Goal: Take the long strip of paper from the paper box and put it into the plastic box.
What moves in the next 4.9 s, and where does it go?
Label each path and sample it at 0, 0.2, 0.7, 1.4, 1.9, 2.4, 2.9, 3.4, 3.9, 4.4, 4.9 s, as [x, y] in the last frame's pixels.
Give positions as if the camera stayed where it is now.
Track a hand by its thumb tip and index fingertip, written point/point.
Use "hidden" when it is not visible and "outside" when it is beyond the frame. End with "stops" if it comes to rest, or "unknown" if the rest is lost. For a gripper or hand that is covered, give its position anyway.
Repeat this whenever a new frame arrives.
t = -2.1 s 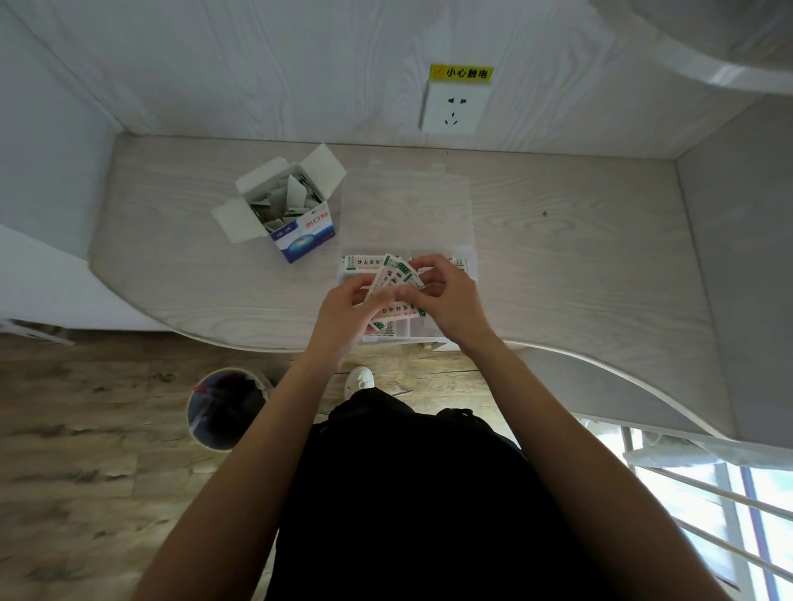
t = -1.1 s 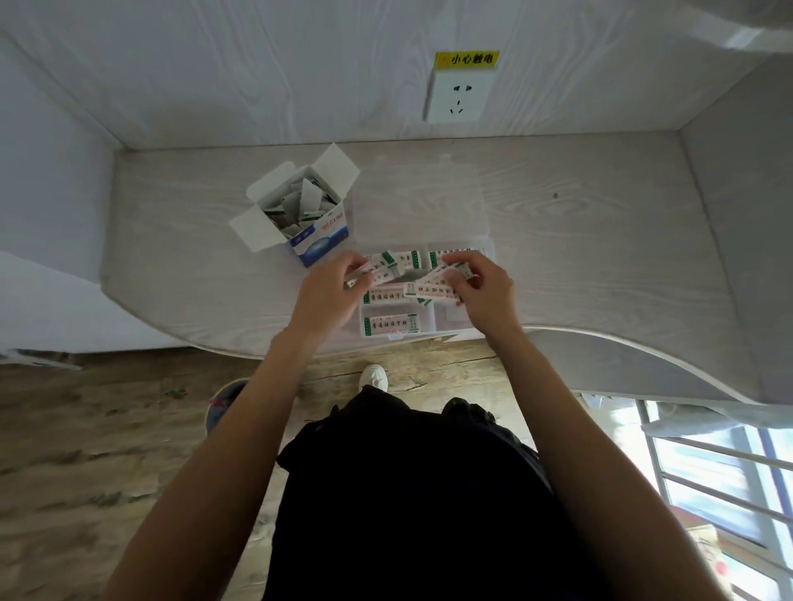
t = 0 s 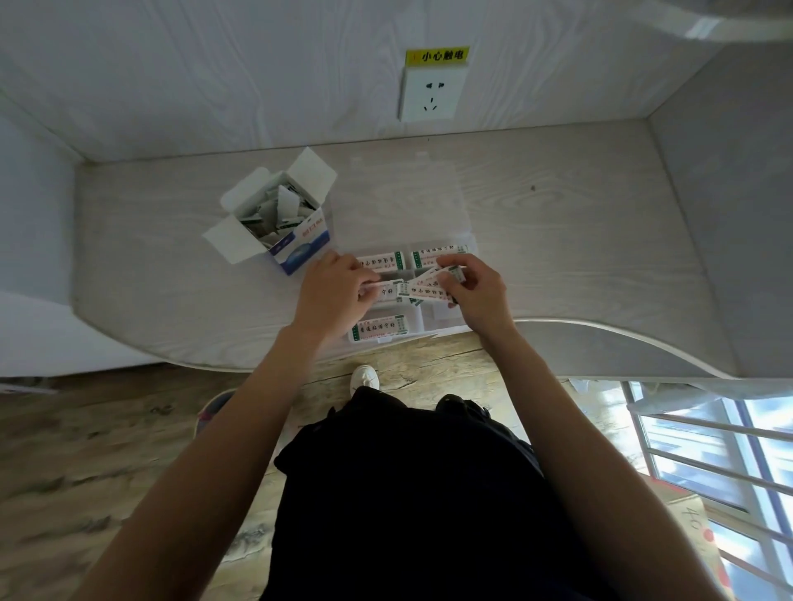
bunch of paper bandage strips: [431, 286] [423, 287] [389, 295] [385, 321] [380, 326] stops
left hand: [379, 281]/[375, 270] [381, 287]/[374, 275] [395, 302]/[384, 270] [369, 318]/[361, 307] [363, 323]/[351, 315] [360, 323]/[349, 318] [364, 290]/[355, 282] [364, 290]/[355, 275] [291, 252]/[260, 208] [294, 247]/[255, 204] [289, 246]/[247, 198]
right hand: [440, 275]/[437, 262] [436, 276]/[439, 252] [403, 282]/[404, 268] [395, 309]/[395, 302] [393, 318]/[392, 311] [406, 303]/[404, 300] [395, 285]/[405, 270] [401, 275]/[406, 273] [358, 222]/[356, 202] [265, 209]/[269, 212] [274, 199]/[270, 196]

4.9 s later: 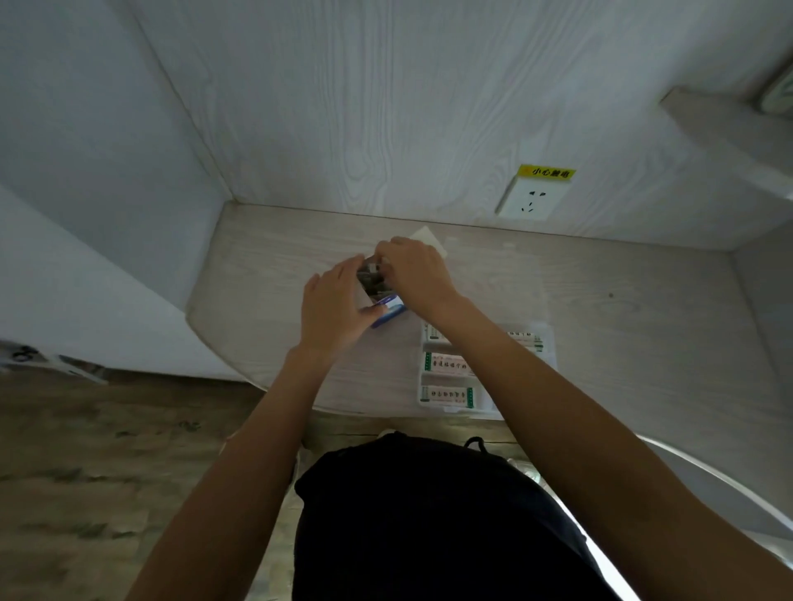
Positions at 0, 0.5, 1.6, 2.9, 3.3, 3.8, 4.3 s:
bunch of paper bandage strips: hidden hidden [491, 288] [476, 328] [471, 329] [495, 327] [494, 323]
paper bandage strip: hidden hidden hidden [550, 339] [518, 338] hidden hidden
left hand: [384, 301]/[360, 255] [386, 302]/[359, 254] [501, 283]/[494, 260] [482, 335]/[483, 330] [478, 340]/[480, 334] [513, 343]/[505, 336] [501, 325]/[502, 320]
right hand: [386, 260]/[381, 257] [396, 273]/[395, 274] [497, 286]/[500, 276] [558, 338]/[561, 337] [530, 327]/[531, 326] [506, 337]/[517, 335] [522, 335]/[531, 313]

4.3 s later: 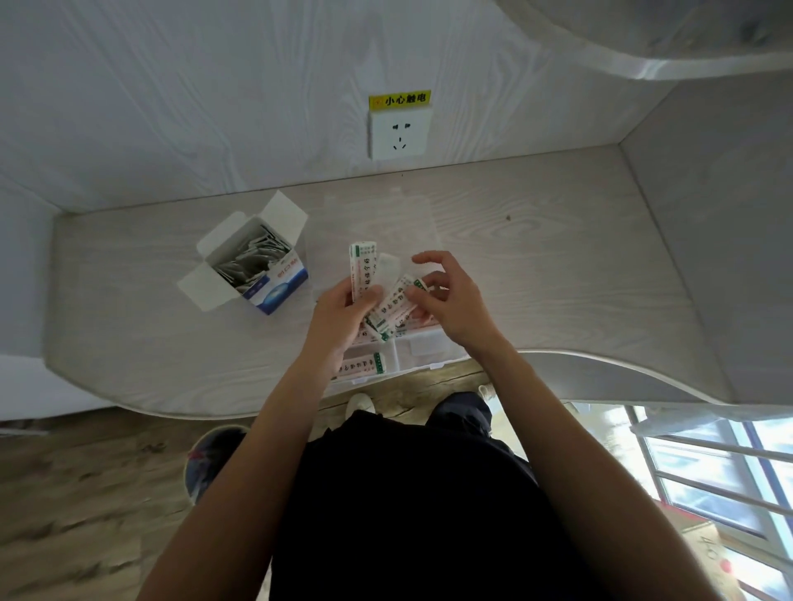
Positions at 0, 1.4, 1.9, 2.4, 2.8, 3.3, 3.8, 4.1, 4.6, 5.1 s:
bunch of paper bandage strips: [375, 285] [363, 294] [372, 296] [398, 309] [397, 315] [413, 326] [431, 354] stops
left hand: [382, 286]/[384, 279] [376, 306]/[377, 296] [383, 310]/[383, 299] [387, 312]/[402, 309] [390, 322]/[388, 323] [405, 337]/[398, 325] [427, 348]/[415, 339] [418, 340]/[413, 337] [417, 345]/[404, 336] [416, 350]/[405, 339]
right hand: [407, 290]/[412, 264] [432, 333]/[432, 341] [450, 327]/[452, 331] [431, 303]/[425, 306] [442, 349]/[442, 335] [430, 332]/[425, 330] [459, 336]/[460, 335] [438, 336]/[439, 334] [441, 340]/[442, 339] [447, 338]/[449, 339]

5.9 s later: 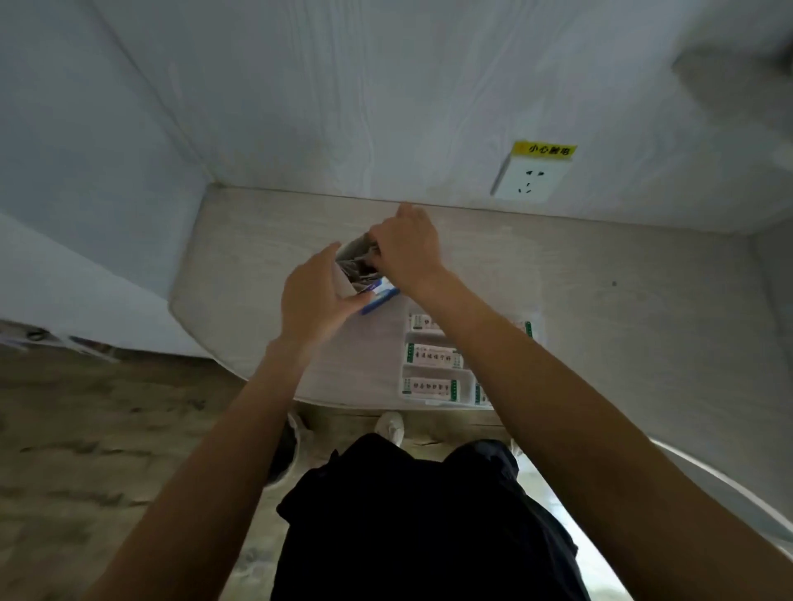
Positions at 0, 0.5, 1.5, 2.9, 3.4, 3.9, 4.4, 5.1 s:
bunch of paper bandage strips: hidden [361, 251] [483, 367] [467, 292] [450, 298] [447, 304] [461, 311] [468, 326]
paper bandage strips: hidden hidden hidden [511, 329] [531, 314] [516, 373] [500, 397] [494, 394]
left hand: [375, 287]/[337, 237] [372, 297]/[339, 247] [495, 367]/[496, 377] [468, 292]/[473, 293] [452, 301]/[451, 298] [448, 305]/[446, 302] [462, 314]/[462, 309] [474, 332]/[471, 323]
right hand: [373, 240]/[375, 239] [366, 226]/[372, 230] [499, 358]/[498, 346] [521, 337]/[526, 316] [552, 321]/[538, 299] [539, 368]/[517, 356] [523, 389]/[492, 369] [515, 397]/[503, 387]

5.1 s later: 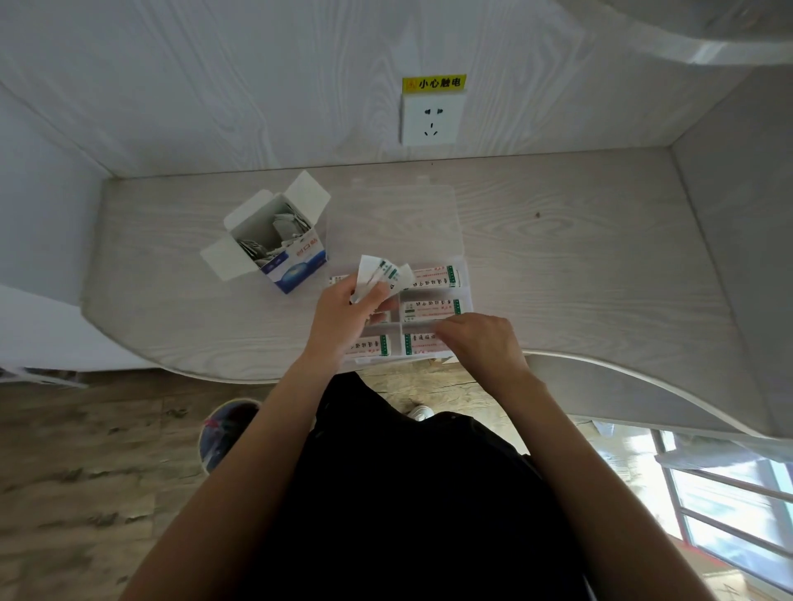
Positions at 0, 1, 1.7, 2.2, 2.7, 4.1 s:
bunch of paper bandage strips: [382, 279] [412, 301] [428, 315] [401, 305] [432, 319] [442, 338]
left hand: [387, 283]/[387, 275] [412, 294]/[416, 292] [429, 320]/[429, 306] [400, 306]/[406, 310] [430, 312]/[424, 305] [425, 341]/[421, 326]
right hand: [449, 343]/[434, 335] [439, 301]/[444, 296] [455, 325]/[455, 306] [456, 319]/[462, 324] [453, 327]/[454, 326] [453, 334]/[448, 322]

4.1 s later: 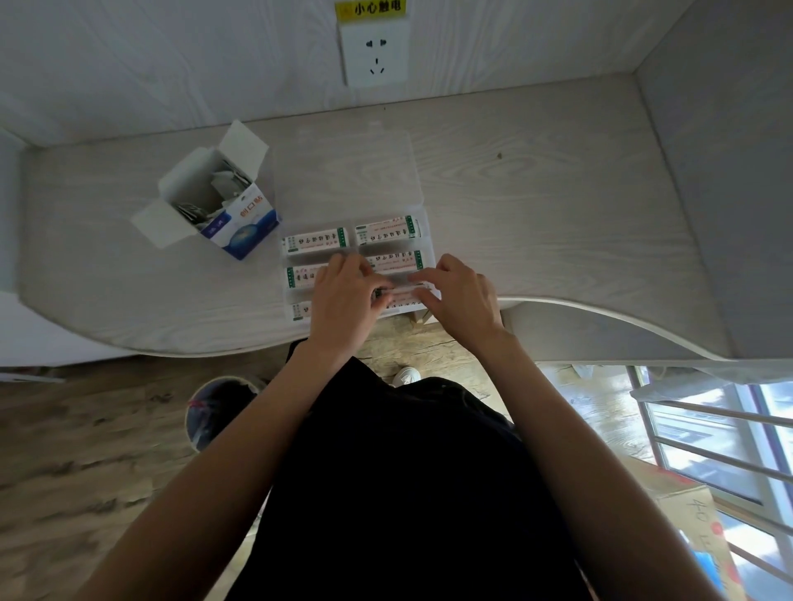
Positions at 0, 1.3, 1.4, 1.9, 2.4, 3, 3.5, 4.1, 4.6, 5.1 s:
bunch of paper bandage strips: hidden hidden hidden hidden hidden hidden hidden [218, 170] [316, 175] [337, 192]
left hand: [388, 296]/[383, 281] [392, 296]/[376, 282] [392, 295]/[377, 280] [254, 222]/[234, 200] [231, 225]/[190, 198] [241, 237]/[182, 198] [242, 239]/[185, 199] [126, 125]/[115, 94] [323, 198]/[331, 186] [336, 193]/[339, 189]
right hand: [415, 285]/[411, 274] [413, 277]/[412, 269] [418, 273]/[416, 268] [345, 193]/[336, 183] [217, 178]/[236, 171] [198, 210]/[214, 203] [214, 190]/[219, 198] [231, 158]/[225, 144] [333, 179]/[346, 139] [360, 198]/[366, 184]

